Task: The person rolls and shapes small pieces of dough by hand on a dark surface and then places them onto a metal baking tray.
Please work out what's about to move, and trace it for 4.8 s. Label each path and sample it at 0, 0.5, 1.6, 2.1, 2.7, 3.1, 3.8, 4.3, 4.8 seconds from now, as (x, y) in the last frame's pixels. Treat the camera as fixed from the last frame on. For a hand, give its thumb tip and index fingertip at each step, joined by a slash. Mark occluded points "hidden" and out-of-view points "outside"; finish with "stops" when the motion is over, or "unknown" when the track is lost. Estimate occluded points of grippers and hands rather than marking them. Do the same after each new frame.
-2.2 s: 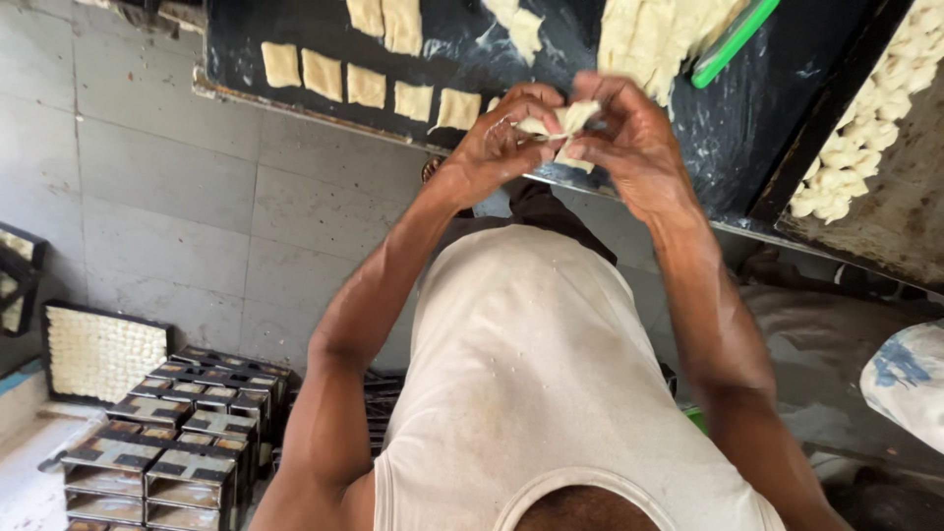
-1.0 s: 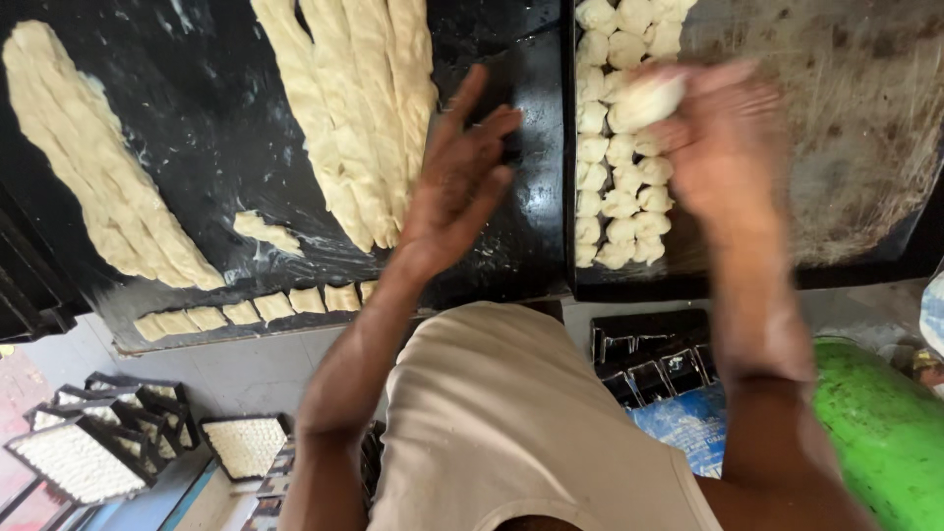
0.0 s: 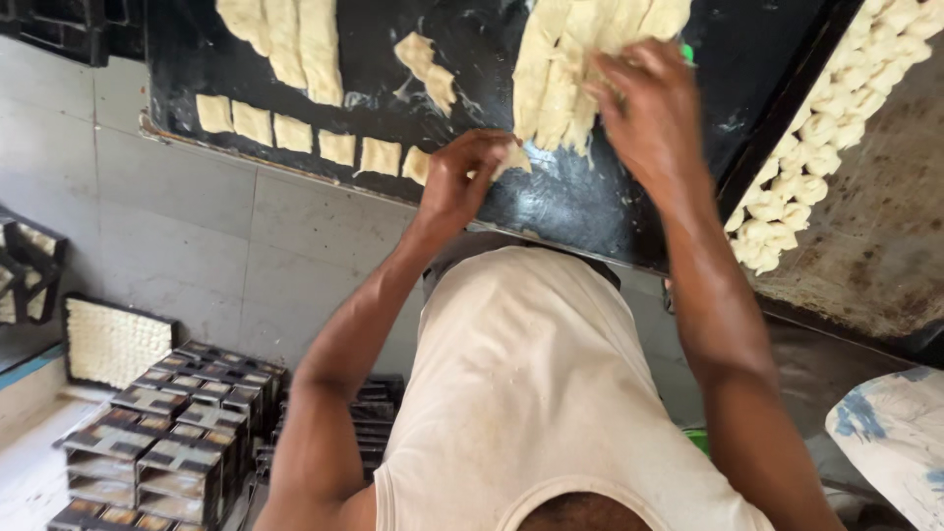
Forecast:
small dough piece: (509, 155) (368, 162) (436, 183) (505, 177) outside hidden hidden hidden hidden
small dough piece: (461, 197) (461, 197) (461, 197) (461, 197) (461, 197) (461, 197) (373, 164) (444, 182) (462, 191)
left hand: (499, 156)/(506, 139) (373, 174)/(350, 121) (431, 187)/(437, 163) (495, 180)/(506, 165) (491, 104)/(510, 90) (364, 201)/(366, 181) (323, 185)/(326, 156) (384, 201)/(395, 166) (414, 208)/(433, 185)
right hand: (609, 83)/(611, 61) (480, 111)/(473, 102) (453, 204)/(443, 189) (511, 217)/(513, 184) (903, 127)/(923, 92) (787, 29)/(824, 7) (377, 92)/(370, 80) (405, 200)/(404, 170) (426, 217)/(425, 198)

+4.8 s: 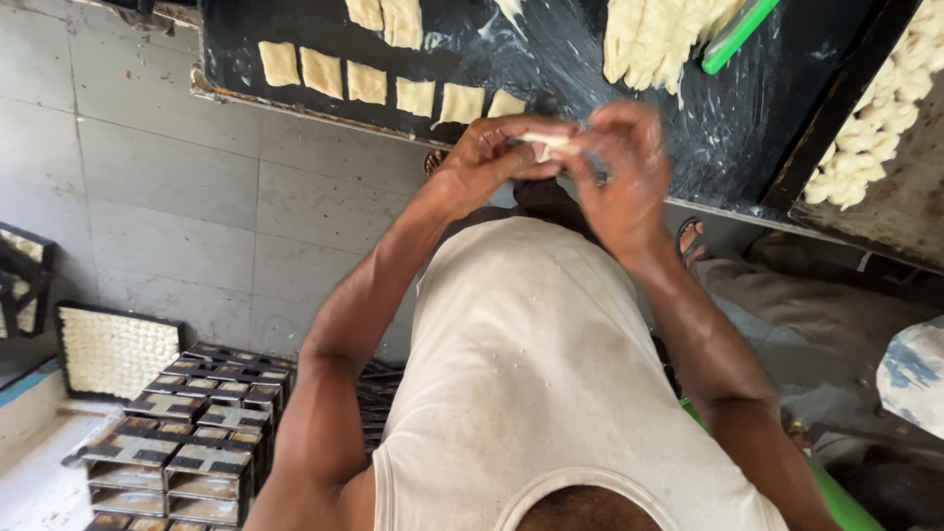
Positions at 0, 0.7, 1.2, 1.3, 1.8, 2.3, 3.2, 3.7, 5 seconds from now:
small dough piece: (547, 145) (792, 138) hidden hidden hidden hidden hidden hidden hidden
small dough piece: (506, 105) (506, 105) (506, 105) (506, 105) (459, 98) (411, 90) (482, 134) (517, 118) outside
left hand: (537, 154)/(561, 126) (698, 153)/(725, 135) (611, 23)/(631, 7) (549, 42)/(559, 26) (479, 104)/(493, 87) (407, 115)/(397, 85) (479, 138)/(488, 93) (524, 138)/(530, 103) (676, 41)/(699, 28)
right hand: (560, 159)/(569, 135) (727, 159)/(741, 134) outside outside outside outside (475, 130)/(488, 109) (537, 130)/(545, 96) outside

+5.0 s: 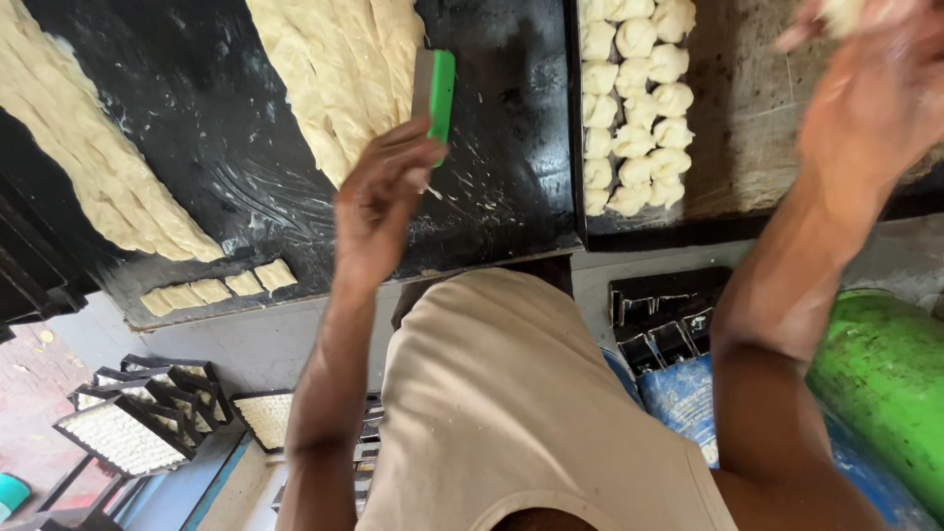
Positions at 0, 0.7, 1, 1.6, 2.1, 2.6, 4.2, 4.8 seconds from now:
small dough piece: (274, 274) (274, 274) (216, 284) (249, 277) (286, 268) (354, 250) hidden hidden
small dough piece: (243, 283) (243, 283) (159, 293) (263, 177) (251, 191) (251, 191) (251, 191) (324, 222)
small dough piece: (211, 291) (211, 291) (211, 291) (211, 291) (211, 291) (211, 291) (211, 291) (158, 323)
left hand: (417, 174)/(428, 156) (167, 321)/(150, 307) (142, 309)/(140, 299) (241, 198)/(232, 176) (280, 301)/(234, 239) (350, 285)/(355, 260) (115, 329)/(76, 317) (145, 345)/(131, 327)

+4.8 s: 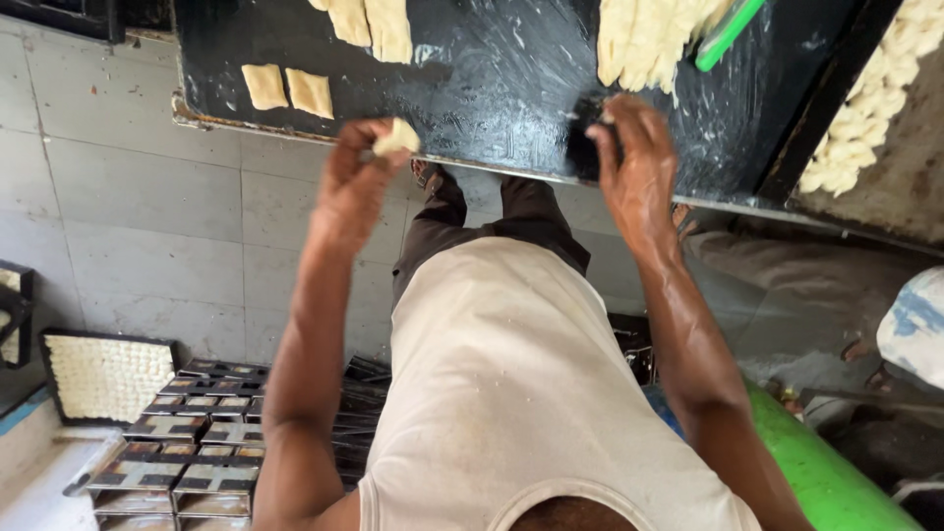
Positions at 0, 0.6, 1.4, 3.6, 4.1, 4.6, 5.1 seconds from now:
small dough piece: (605, 115) (560, 156) hidden hidden hidden hidden hidden
small dough piece: (395, 139) (491, 141) (584, 157) hidden hidden hidden hidden
small dough piece: (310, 93) (310, 93) (310, 93) hidden hidden (591, 114) (592, 130)
small dough piece: (264, 86) (264, 86) (264, 86) hidden (547, 7) (520, 36) (520, 36)
left hand: (404, 151)/(391, 126) (493, 152)/(497, 126) (594, 166)/(619, 142) (177, 77)/(185, 86) (529, 9)/outside (583, 121)/(605, 84) (605, 135)/(628, 111)
right hand: (589, 121)/(602, 96) (570, 170)/(555, 153) (608, 178)/(627, 156) (289, 60)/(302, 67) (516, 64)/(510, 41) (620, 139)/(640, 105) (617, 154)/(635, 137)

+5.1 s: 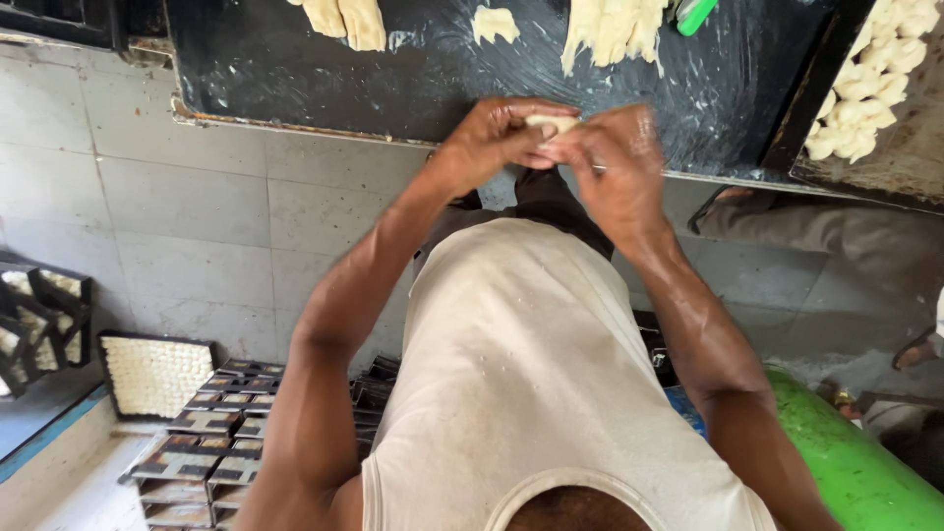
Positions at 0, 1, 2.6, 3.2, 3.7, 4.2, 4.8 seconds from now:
small dough piece: (552, 125) (926, 133) hidden hidden hidden hidden hidden
long dough strip: hidden hidden outside (442, 127) (474, 148) (520, 165) (593, 188)
left hand: (550, 129)/(572, 104) (722, 82)/(764, 52) (232, 96)/(173, 34) (318, 162)/(284, 75) (582, 191)/(592, 139) (436, 178)/(420, 153) (428, 184)/(439, 132)
right hand: (558, 147)/(568, 129) outside/(934, 124) unknown

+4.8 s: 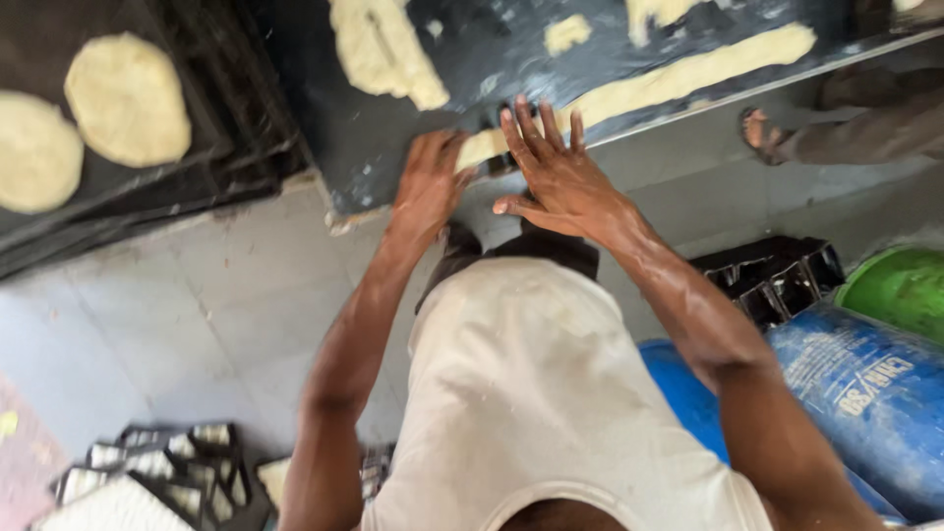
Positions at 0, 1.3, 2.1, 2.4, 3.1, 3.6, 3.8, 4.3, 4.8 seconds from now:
green-handled dough scraper: hidden (416, 94) (442, 59) (537, 17) outside outside outside outside outside
long dough strip: (627, 94) (516, 74) stops
small dough piece: hidden hidden (334, 155) (346, 169) (377, 143) (413, 119) (407, 122) (429, 92) (433, 87)
left hand: (471, 174)/(460, 120) (389, 197)/(333, 157) (323, 152)/(330, 137) (358, 168)/(339, 145) (392, 148)/(380, 123) (424, 121)/(417, 91) (412, 122)/(412, 98) (433, 102)/(430, 70) (437, 91)/(436, 65)
right hand: (491, 209)/(501, 118) (387, 86)/(373, 36) (444, 74)/(437, 32) (521, 42)/outside (611, 19)/outside outside outside outside (712, 101)/(712, 72)

